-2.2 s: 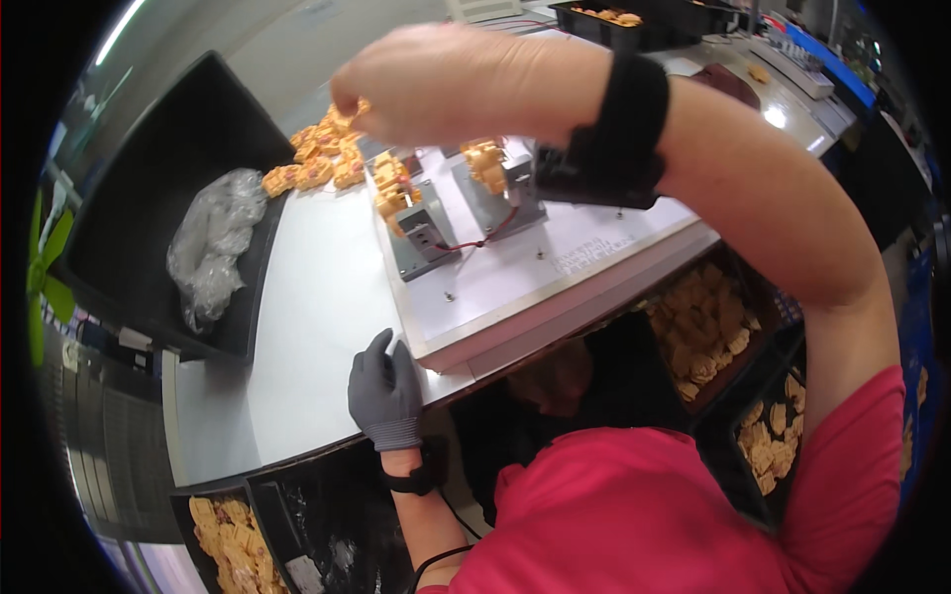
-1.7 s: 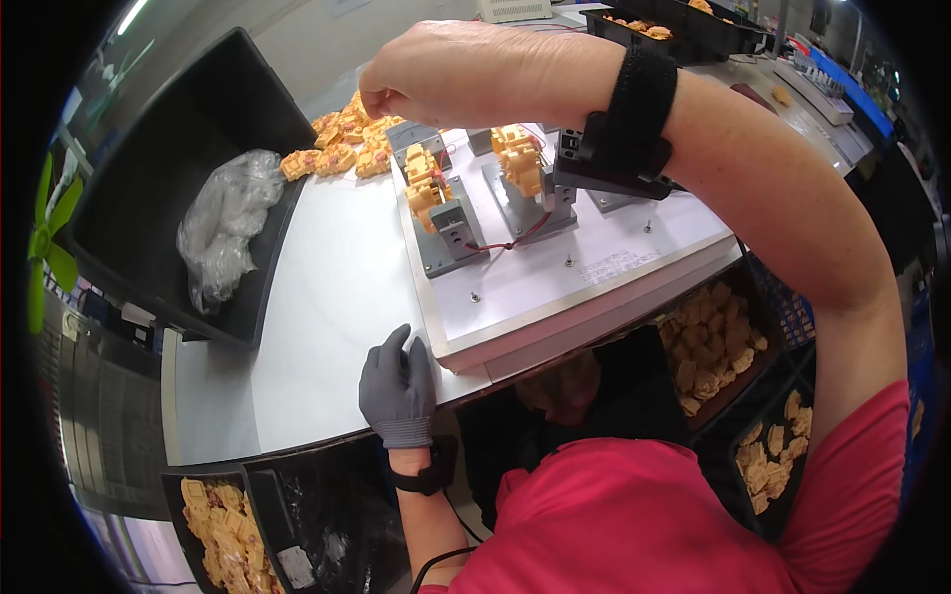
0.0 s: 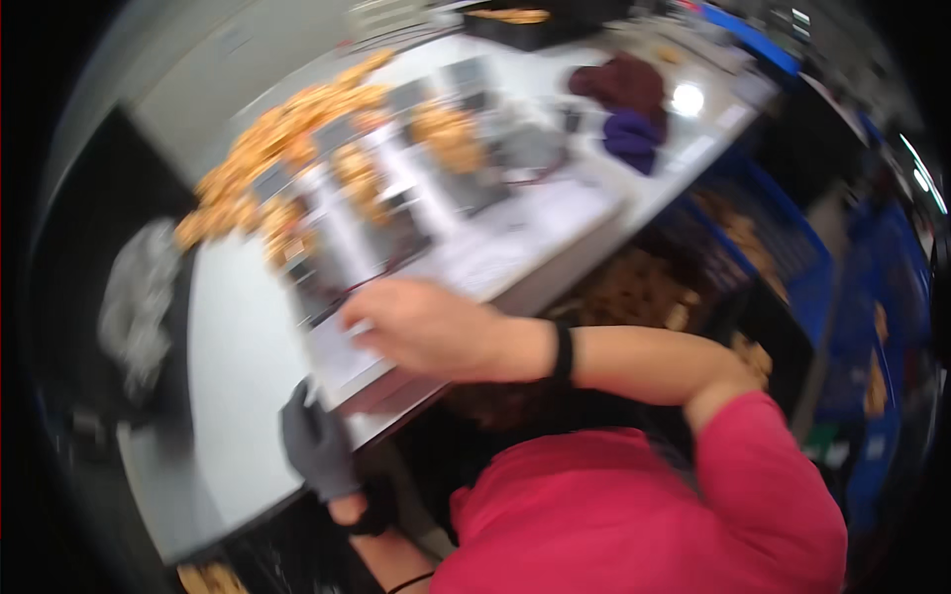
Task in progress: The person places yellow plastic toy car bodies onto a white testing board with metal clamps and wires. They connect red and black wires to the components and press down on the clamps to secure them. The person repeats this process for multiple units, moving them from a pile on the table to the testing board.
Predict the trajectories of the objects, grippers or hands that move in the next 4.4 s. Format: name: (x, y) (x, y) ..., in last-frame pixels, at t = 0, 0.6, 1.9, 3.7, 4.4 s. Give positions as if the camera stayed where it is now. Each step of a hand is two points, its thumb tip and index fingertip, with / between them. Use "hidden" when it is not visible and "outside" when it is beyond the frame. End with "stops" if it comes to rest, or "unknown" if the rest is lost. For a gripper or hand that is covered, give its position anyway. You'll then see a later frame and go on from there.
left hand: (321, 403)/(305, 385) (295, 389)/(275, 380) (306, 390)/(290, 378) stops
right hand: (366, 343)/(359, 327) outside outside outside (386, 541)/(330, 543)

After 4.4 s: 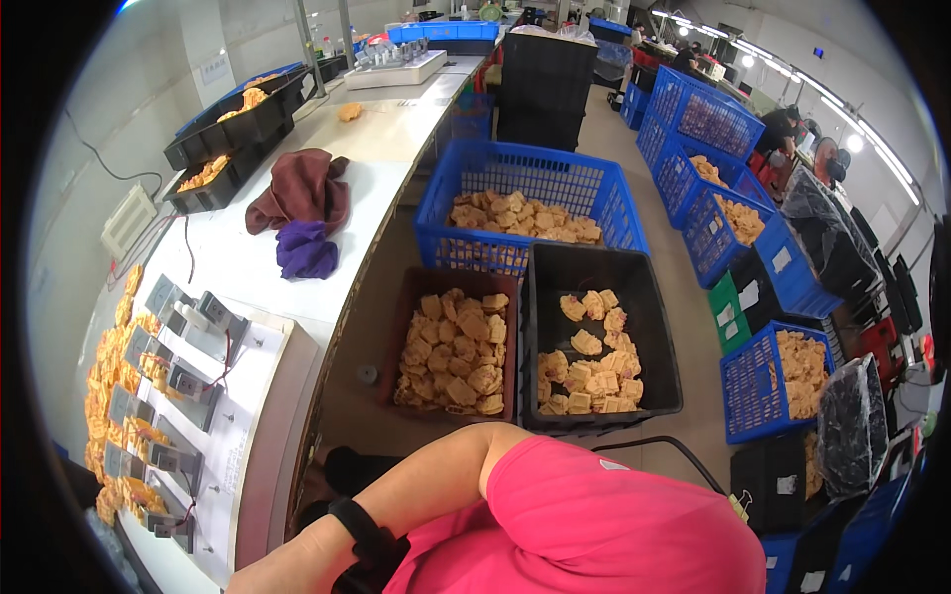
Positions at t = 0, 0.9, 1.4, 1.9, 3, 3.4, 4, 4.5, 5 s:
left hand: (237, 587)/(223, 583) outside/(237, 587) outside outside (254, 592)/(237, 586) (251, 591)/(234, 585) stops
right hand: outside (259, 434)/(251, 433) (252, 401)/(241, 398) (258, 412)/(248, 403) (246, 440)/(227, 426) (239, 478)/(228, 474) (241, 476)/(228, 471) (227, 542)/(210, 538) (228, 542)/(216, 540)

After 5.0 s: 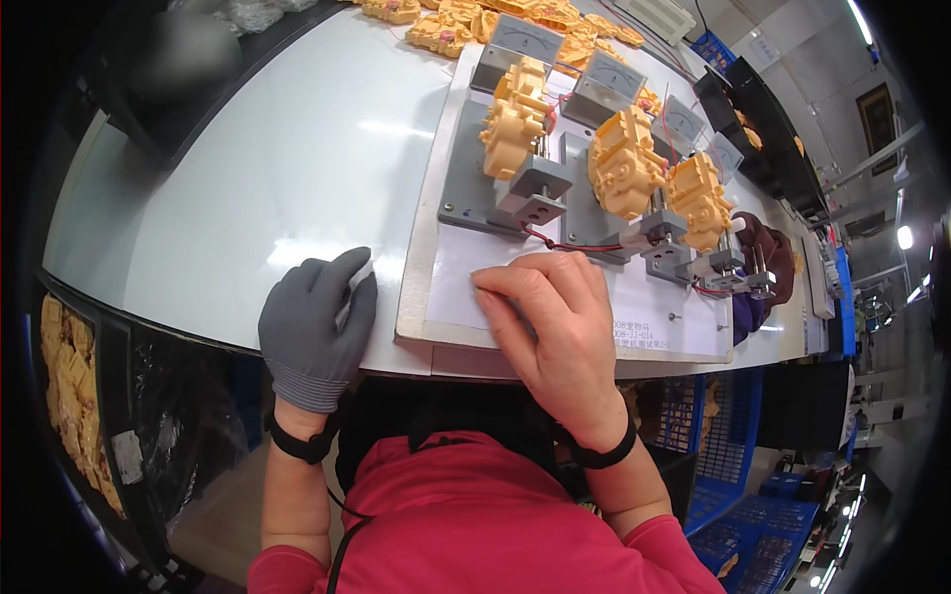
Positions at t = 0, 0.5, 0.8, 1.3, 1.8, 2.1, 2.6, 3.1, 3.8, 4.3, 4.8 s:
left hand: (359, 280)/(358, 254) (360, 281)/(359, 255) (357, 278)/(359, 252) (353, 279)/(355, 251) (352, 277)/(350, 249) (351, 277)/(352, 252) (347, 275)/(350, 250) (410, 298)/(435, 261) (409, 309)/(416, 284) (412, 299)/(419, 276) (452, 316)/(460, 285)
right hand: (488, 297)/(492, 280) (624, 305)/(624, 281) (599, 310)/(605, 305) (714, 312)/(711, 297) (678, 317)/(677, 310) (680, 312)/(680, 304) (701, 300)/(696, 295) (613, 338)/(622, 335) (607, 337)/(624, 338) (577, 353)/(603, 328) (587, 333)/(606, 336)

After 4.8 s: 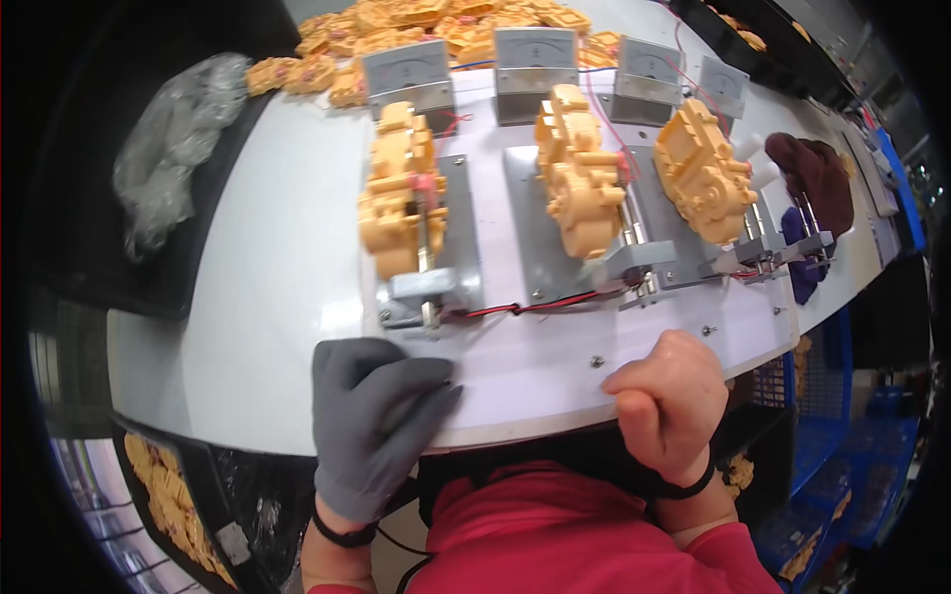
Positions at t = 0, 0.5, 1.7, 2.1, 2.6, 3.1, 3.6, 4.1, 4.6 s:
yellow plastic toy car body: (400, 190) (400, 190) (130, 455) hidden hidden hidden hidden hidden hidden
left hand: (446, 399)/(440, 372) (445, 377)/(443, 360) (118, 466)/(122, 447) (173, 383)/(160, 351) (401, 369)/(393, 309) (363, 409)/(356, 341) (349, 382)/(340, 314) (360, 377)/(347, 310) (356, 372)/(331, 298)
right hand: (585, 395)/(613, 389) (595, 361)/(615, 363) (444, 349)/(430, 285) (493, 350)/(493, 265) (613, 351)/(616, 335) (588, 366)/(607, 356) (571, 373)/(599, 353) (580, 366)/(608, 362) (585, 356)/(629, 306)

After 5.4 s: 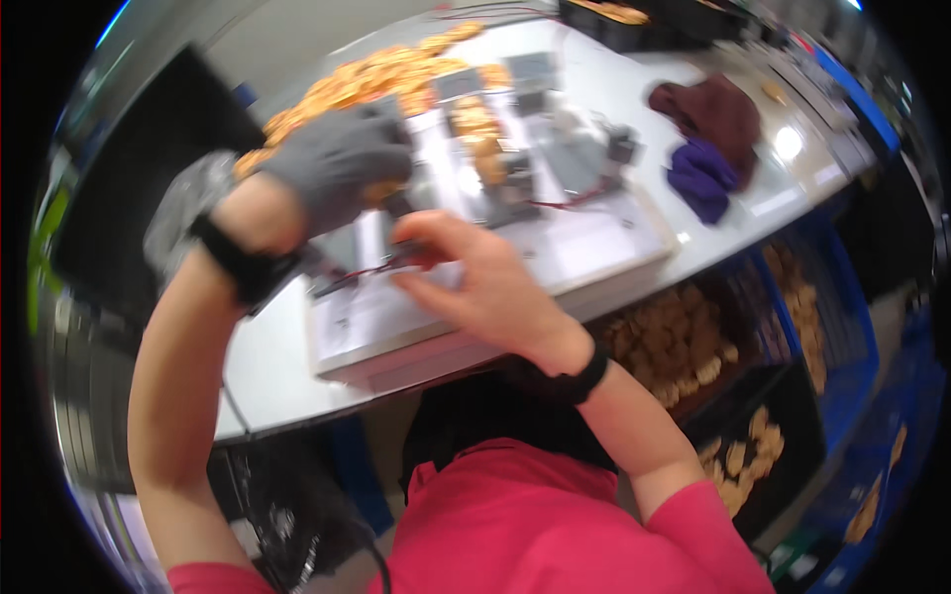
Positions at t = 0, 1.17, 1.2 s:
left hand: (367, 192)/(390, 175) (255, 363)/(247, 342) (256, 363)/(250, 344)
right hand: (398, 284)/(398, 234) (772, 302)/(767, 298) (759, 295)/(753, 292)

